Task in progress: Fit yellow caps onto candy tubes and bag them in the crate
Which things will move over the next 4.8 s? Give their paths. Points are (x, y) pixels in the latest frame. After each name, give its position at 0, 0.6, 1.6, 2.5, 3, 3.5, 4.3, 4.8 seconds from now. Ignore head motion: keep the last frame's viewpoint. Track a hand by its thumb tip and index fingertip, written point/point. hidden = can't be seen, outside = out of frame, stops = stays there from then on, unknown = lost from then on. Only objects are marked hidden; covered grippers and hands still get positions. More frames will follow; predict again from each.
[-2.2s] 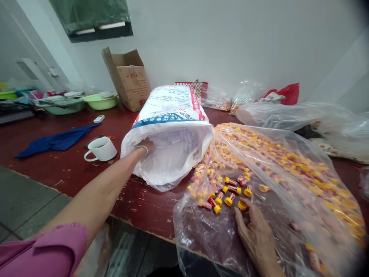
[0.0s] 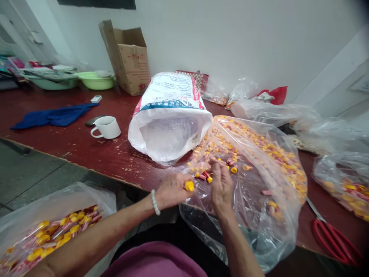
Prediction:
red candy with yellow cap: (188, 185) (163, 150) (170, 157) (196, 196) (89, 191) (28, 227) hidden hidden
red candy with yellow cap: hidden (207, 180) (211, 182) (201, 203) hidden hidden hidden hidden
clear plastic tube: (182, 186) hidden (167, 159) (191, 197) hidden hidden hidden hidden
left hand: (192, 186)/(191, 188) (158, 151)/(169, 151) (178, 163)/(180, 154) (200, 213)/(200, 207) (110, 190)/(108, 188) (51, 224)/(48, 228) (134, 149)/(140, 147) (155, 136)/(154, 133)
right hand: (216, 167)/(212, 161) (219, 178)/(215, 173) (216, 185)/(211, 180) unknown

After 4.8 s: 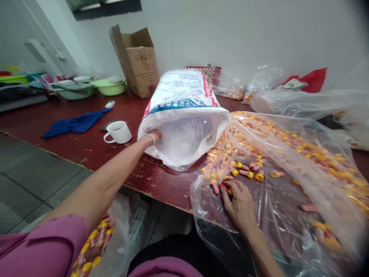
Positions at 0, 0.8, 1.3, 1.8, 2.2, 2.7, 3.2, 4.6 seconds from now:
red candy with yellow cap: (227, 189) (236, 189) (245, 187) (217, 180) (204, 196) (214, 212) (201, 193) (160, 219)
red candy with yellow cap: hidden hidden hidden hidden hidden hidden (249, 176) (170, 223)
clear plastic tube: hidden hidden hidden (180, 172) (197, 195) (207, 212) (197, 199) hidden
left hand: (165, 138)/(164, 135) (158, 149)/(161, 146) (157, 153)/(160, 151) (189, 183)/(192, 178) (212, 216)/(214, 206) (217, 226)/(216, 219) (206, 208)/(204, 200) (171, 233)/(162, 243)
right hand: (223, 187)/(223, 184) (231, 184)/(232, 181) (238, 181)/(239, 178) (212, 180)/(210, 174) (212, 190)/(205, 172) (221, 176)/(216, 167) (244, 176)/(241, 171) (178, 188)/(173, 177)

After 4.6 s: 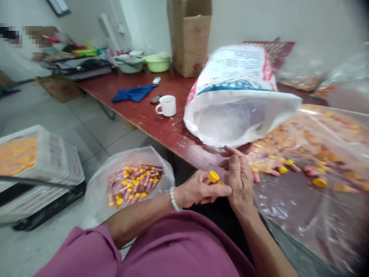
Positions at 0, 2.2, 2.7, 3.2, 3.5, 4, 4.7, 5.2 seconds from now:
translucent plastic bag of capped candy tubes: (131, 186) (90, 159) (109, 168) (117, 180) (112, 179) (141, 166) stops
red candy with yellow cap: hidden hidden hidden hidden hidden hidden (274, 171) (287, 175)
right hand: (233, 159)/(224, 150) (136, 142)/(141, 140) (160, 160)/(165, 147) (144, 163)/(141, 150) (141, 165)/(133, 156) (311, 191)/(307, 185) (277, 177)/(271, 174) (291, 179)/(281, 172)

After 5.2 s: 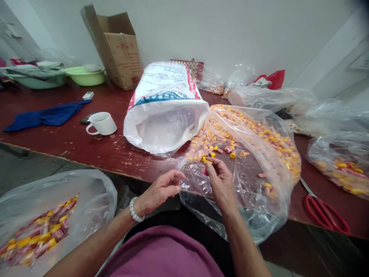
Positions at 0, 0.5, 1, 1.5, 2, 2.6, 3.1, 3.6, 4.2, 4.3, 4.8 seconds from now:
red candy with yellow cap: (207, 160) (185, 181) (165, 126) (174, 129) (178, 165) (122, 167) hidden hidden hidden hidden hidden
red candy with yellow cap: hidden hidden (204, 158) (215, 156) (188, 164) (134, 164) hidden hidden hidden hidden hidden
left hand: (182, 189)/(187, 180) (185, 172)/(184, 190) (172, 127)/(171, 129) (174, 132)/(177, 130) (189, 175)/(190, 173) (138, 172)/(138, 158) unknown
right hand: (208, 162)/(204, 159) (195, 184)/(191, 175) (208, 161)/(205, 155) (216, 157)/(214, 150) (193, 167)/(192, 161) (173, 187)/(188, 154) (213, 157)/(213, 150) (208, 156)/(207, 150) stops

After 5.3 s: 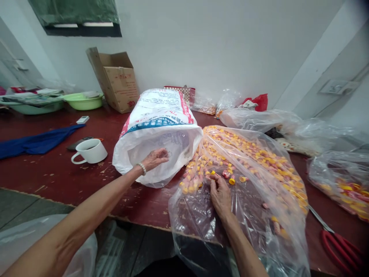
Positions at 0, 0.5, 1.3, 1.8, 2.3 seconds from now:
red candy with yellow cap: (214, 176) (178, 194) (170, 185) (174, 205) (170, 204)
clear plastic tube: (163, 155) (172, 197) (172, 195) (171, 211) (168, 210)
left hand: (168, 159)/(169, 156) (182, 206)/(185, 201) (182, 192)/(184, 187) (183, 224)/(190, 210) (184, 212)/(185, 204)
right hand: (213, 178)/(210, 176) (182, 195)/(178, 187) (175, 209)/(181, 185) (191, 204)/(188, 185) (215, 175)/(212, 172)

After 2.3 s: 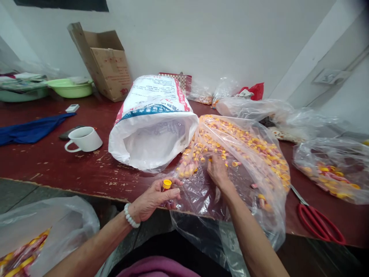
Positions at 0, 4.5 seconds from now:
large clear bag of yellow-capped candies: (234, 177) (226, 175)
left hand: (180, 190)/(181, 185) (187, 157)/(185, 159)
right hand: (209, 160)/(207, 158) (234, 158)/(231, 156)

